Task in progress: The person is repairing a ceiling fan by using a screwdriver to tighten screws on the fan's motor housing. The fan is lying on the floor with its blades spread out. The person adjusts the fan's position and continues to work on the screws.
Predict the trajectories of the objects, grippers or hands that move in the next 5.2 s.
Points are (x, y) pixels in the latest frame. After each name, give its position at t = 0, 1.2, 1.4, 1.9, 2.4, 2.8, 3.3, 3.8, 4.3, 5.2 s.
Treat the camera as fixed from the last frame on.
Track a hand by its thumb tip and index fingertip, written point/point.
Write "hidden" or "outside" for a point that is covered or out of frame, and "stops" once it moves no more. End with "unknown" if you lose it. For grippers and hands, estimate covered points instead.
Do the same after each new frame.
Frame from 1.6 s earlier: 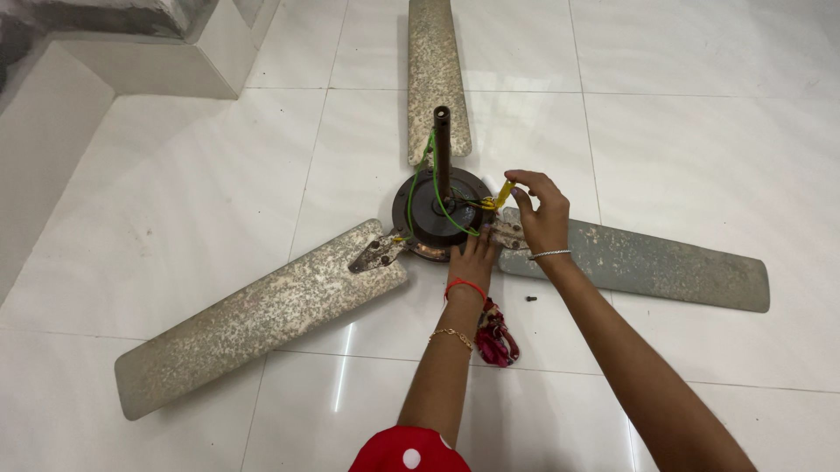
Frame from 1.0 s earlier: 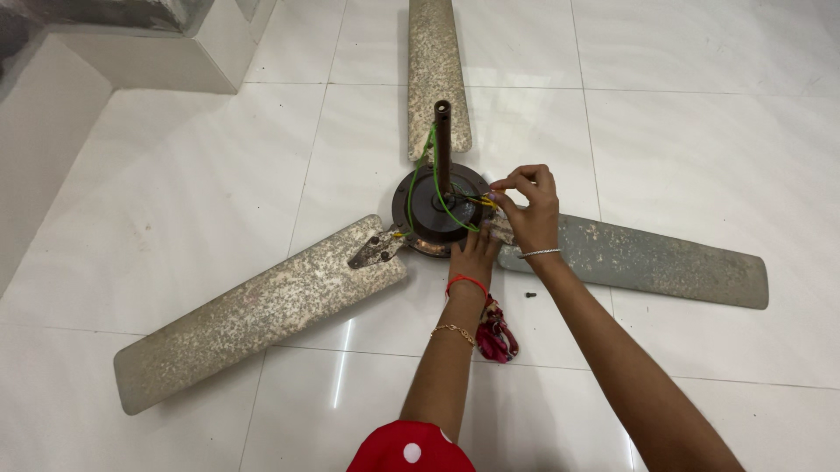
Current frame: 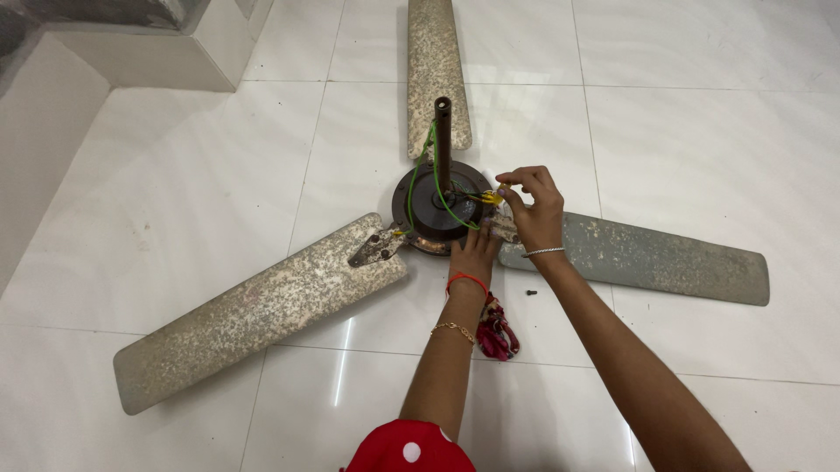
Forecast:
yellow-handled screwdriver: (501, 194) (502, 192) (503, 194) (503, 193) (522, 217) (536, 233) (550, 250) (563, 299) (570, 334) (601, 312)
grey fan blade with bracket: (634, 256) (634, 256) (634, 256) (634, 256) (634, 256) (634, 256) (634, 256) (634, 256) (647, 257) (723, 272)
left hand: (483, 266)/(496, 232) (484, 263)/(495, 234) (484, 263)/(494, 233) (483, 268)/(494, 232) (482, 265)/(495, 231) (482, 265)/(496, 232) (492, 291)/(504, 270) (499, 311)/(507, 304) (520, 296)/(525, 292) (597, 279)/(597, 254)
right hand: (499, 189)/(501, 174) (509, 188)/(504, 169) (500, 191)/(502, 175) (514, 183)/(503, 173) (518, 194)/(513, 198) (498, 214)/(501, 209) (538, 250)/(534, 238) (550, 299)/(551, 291) (577, 270)/(572, 276) (632, 269)/(627, 273)

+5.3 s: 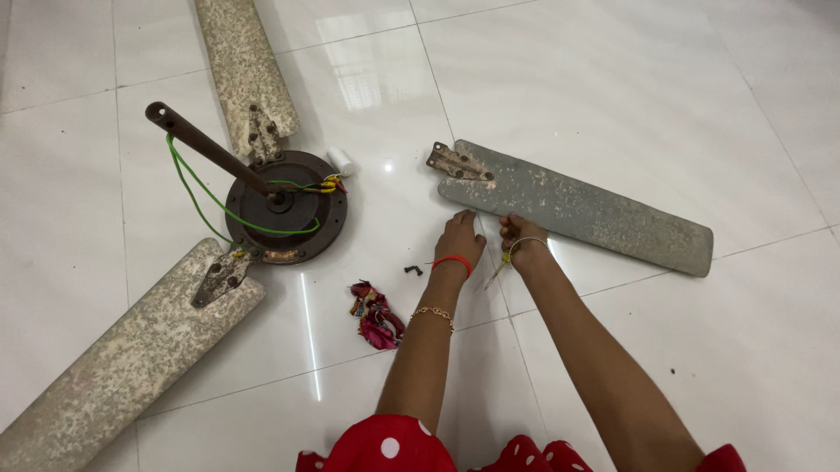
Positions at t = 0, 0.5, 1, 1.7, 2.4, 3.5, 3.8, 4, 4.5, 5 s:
yellow-handled screwdriver: (503, 264) (497, 262) (496, 257) (389, 268) (398, 293) (418, 290) (427, 265) (427, 266) (426, 295) (460, 305)
ceiling fan with dark motor housing and downrod: (285, 206) (285, 206) (285, 206) (295, 217) (299, 226) (304, 229) (306, 227) (304, 225) (307, 228) (309, 236)
grey fan blade with bracket: (574, 208) (556, 244) stops
left hand: (480, 237)/(472, 213) (479, 241)/(469, 215) (469, 244)/(460, 220) (344, 285)/(345, 256) (344, 282)/(346, 259) (372, 250)/(375, 216) (357, 258)/(354, 252) (330, 265)/(328, 262) (367, 253)/(371, 219) (367, 251)/(373, 225)
right hand: (513, 216)/(509, 219) (503, 216)/(498, 220) (502, 210)/(498, 213) (359, 219)/(359, 223) (383, 249)/(376, 249) (397, 239)/(393, 246) (418, 206)/(420, 213) (416, 210)/(417, 215) (416, 239)/(417, 246) (430, 247)/(427, 257)

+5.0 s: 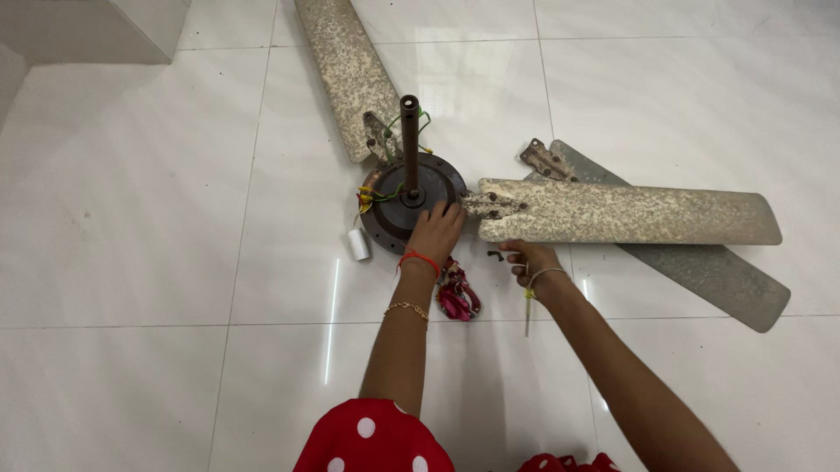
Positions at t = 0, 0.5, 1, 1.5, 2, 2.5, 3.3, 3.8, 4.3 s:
yellow-handled screwdriver: (529, 300) (506, 171) (493, 165) (488, 171) (479, 169) (474, 168) (473, 168) (468, 168) (463, 176)
left hand: (446, 232)/(458, 210) (443, 243)/(465, 211) (438, 250)/(464, 217) (441, 254)/(463, 216) (440, 251)/(465, 215) (446, 254)/(466, 214) (454, 268)/(468, 218) stops
right hand: (510, 240)/(506, 249) (516, 154)/(524, 145) (497, 150)/(501, 142) (496, 161)/(494, 153) (468, 166)/(483, 163) (469, 161)/(468, 134) (470, 151)/(470, 121) (465, 150)/(458, 119) (463, 164)/(448, 143)

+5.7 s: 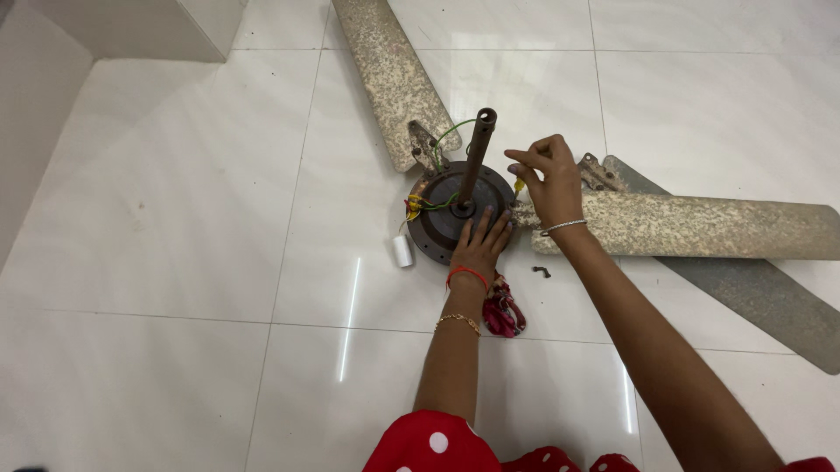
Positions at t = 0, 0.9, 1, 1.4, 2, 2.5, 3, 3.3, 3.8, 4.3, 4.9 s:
right hand: (514, 169)/(507, 150) (511, 178)/(512, 157) (513, 176)/(514, 161) (512, 176)/(518, 161) (523, 165)/(518, 155) (521, 168)/(515, 157) (534, 163)/(535, 156) (524, 168)/(530, 153) (521, 165)/(522, 156) (524, 163)/(529, 154) (523, 163)/(522, 151)

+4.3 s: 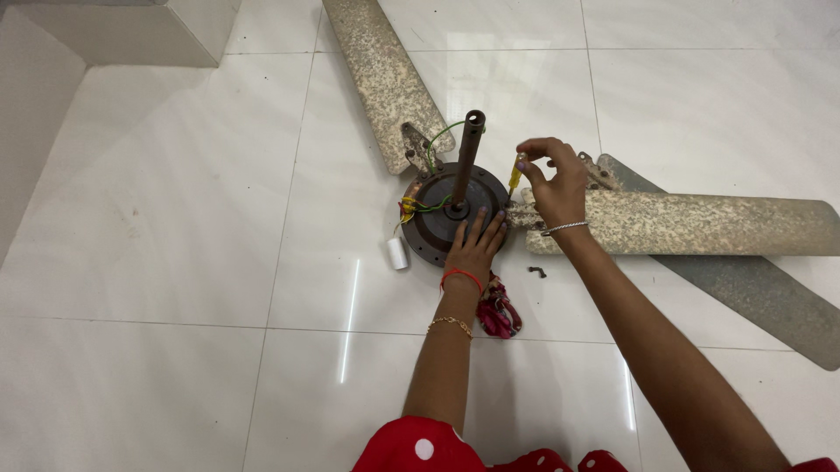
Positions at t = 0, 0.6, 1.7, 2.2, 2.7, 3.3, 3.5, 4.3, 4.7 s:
right hand: (517, 162)/(522, 153) (517, 163)/(515, 151) (518, 164)/(511, 149) (503, 175)/(509, 156) (509, 173)/(513, 159) (515, 170)/(521, 159) stops

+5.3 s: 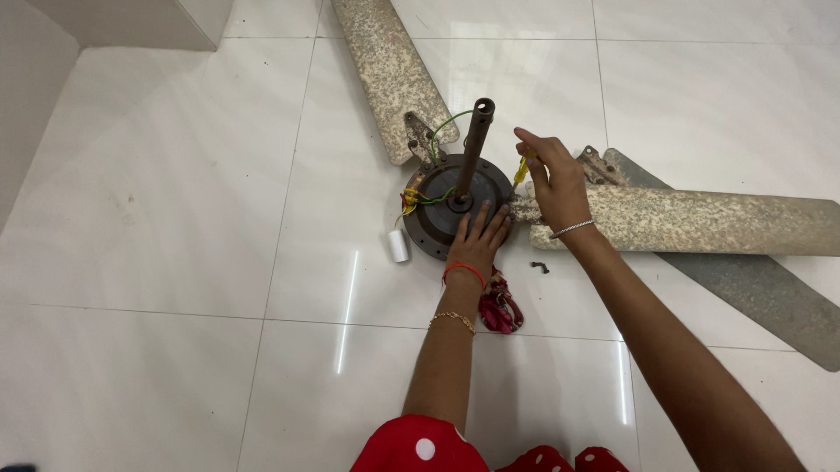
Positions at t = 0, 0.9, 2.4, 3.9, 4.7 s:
yellow-handled screwdriver: (520, 174) hidden (532, 189) (529, 193) (513, 186)
small dark screw: hidden (516, 197) (536, 265) stops
right hand: (526, 158)/(513, 135) (525, 200)/(525, 199) (536, 167)/(538, 164) (528, 184)/(533, 169) (510, 184)/(503, 164)

